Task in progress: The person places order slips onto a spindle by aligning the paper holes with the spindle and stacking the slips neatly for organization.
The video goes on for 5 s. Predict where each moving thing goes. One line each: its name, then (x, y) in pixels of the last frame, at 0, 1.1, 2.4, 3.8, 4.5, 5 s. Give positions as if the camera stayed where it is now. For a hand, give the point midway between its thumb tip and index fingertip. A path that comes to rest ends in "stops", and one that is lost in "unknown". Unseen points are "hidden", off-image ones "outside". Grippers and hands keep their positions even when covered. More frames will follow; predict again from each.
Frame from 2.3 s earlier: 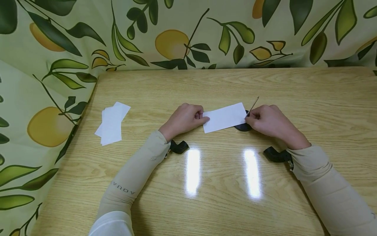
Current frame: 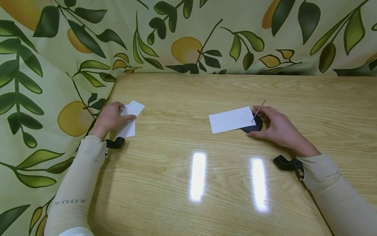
white paper order slip: (128, 115) (129, 116) (137, 108) (187, 101) (205, 91) (217, 90)
left hand: (129, 112) (129, 113) (132, 102) (180, 95) (197, 87) (209, 85)

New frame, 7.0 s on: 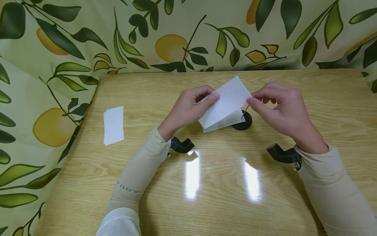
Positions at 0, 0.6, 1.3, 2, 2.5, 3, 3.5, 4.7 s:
white paper order slip: (224, 102) (230, 89) (229, 94) (229, 95) (229, 96) (228, 98) (227, 101) (223, 113)
left hand: (220, 97) (208, 92) (208, 93) (208, 94) (208, 95) (208, 96) (208, 100) (207, 111)
right hand: (253, 100) (261, 92) (261, 97) (261, 98) (260, 98) (258, 100) (256, 104) (250, 117)

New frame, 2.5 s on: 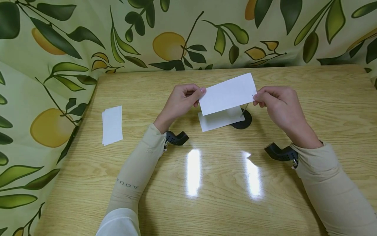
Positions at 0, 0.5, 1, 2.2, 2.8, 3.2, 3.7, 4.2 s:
white paper order slip: (227, 94) (227, 96) (226, 100) (222, 111) (221, 113) stops
left hand: (207, 94) (207, 95) (206, 99) (206, 110) (206, 112) (206, 112) (204, 112) (190, 109)
right hand: (260, 97) (258, 99) (255, 102) (249, 116) (249, 120) (251, 119) (251, 115) (245, 114)

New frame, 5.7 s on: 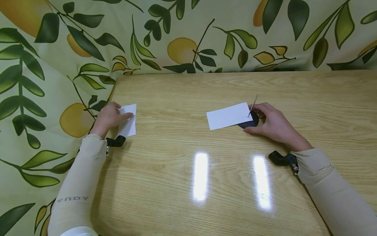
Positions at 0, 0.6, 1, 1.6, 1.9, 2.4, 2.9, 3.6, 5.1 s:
white paper order slip: (128, 121) (129, 121) (129, 121) (128, 120) (129, 119) (128, 116) (130, 111) (148, 107) (187, 99)
left hand: (125, 111) (127, 117) (128, 118) (126, 117) (126, 115) (123, 110) (125, 103) (143, 100) (182, 91)

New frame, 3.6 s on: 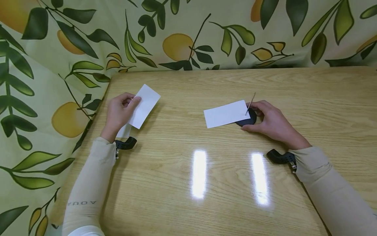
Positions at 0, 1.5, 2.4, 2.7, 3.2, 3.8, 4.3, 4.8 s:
white paper order slip: (143, 106) (183, 98) (198, 89) (207, 88) (221, 91) (228, 97) (229, 98) (230, 93)
left hand: (138, 98) (178, 89) (192, 81) (202, 79) (218, 82) (227, 87) (229, 89) (226, 87)
right hand: (247, 117) (247, 117) (247, 117) (248, 117) (248, 117) (259, 106) (263, 94) (262, 94)

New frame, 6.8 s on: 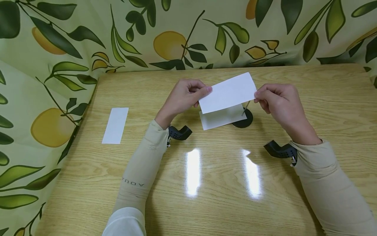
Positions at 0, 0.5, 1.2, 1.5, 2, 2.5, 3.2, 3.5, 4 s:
white paper order slip: (227, 93) (227, 96) (224, 105) (223, 108) (223, 113) stops
left hand: (212, 92) (212, 93) (212, 102) (212, 105) (212, 111) (212, 112) (210, 112) (203, 110) (175, 101)
right hand: (260, 96) (259, 98) (254, 106) (252, 110) (250, 116) (248, 117) (252, 113) (250, 112) (244, 115)

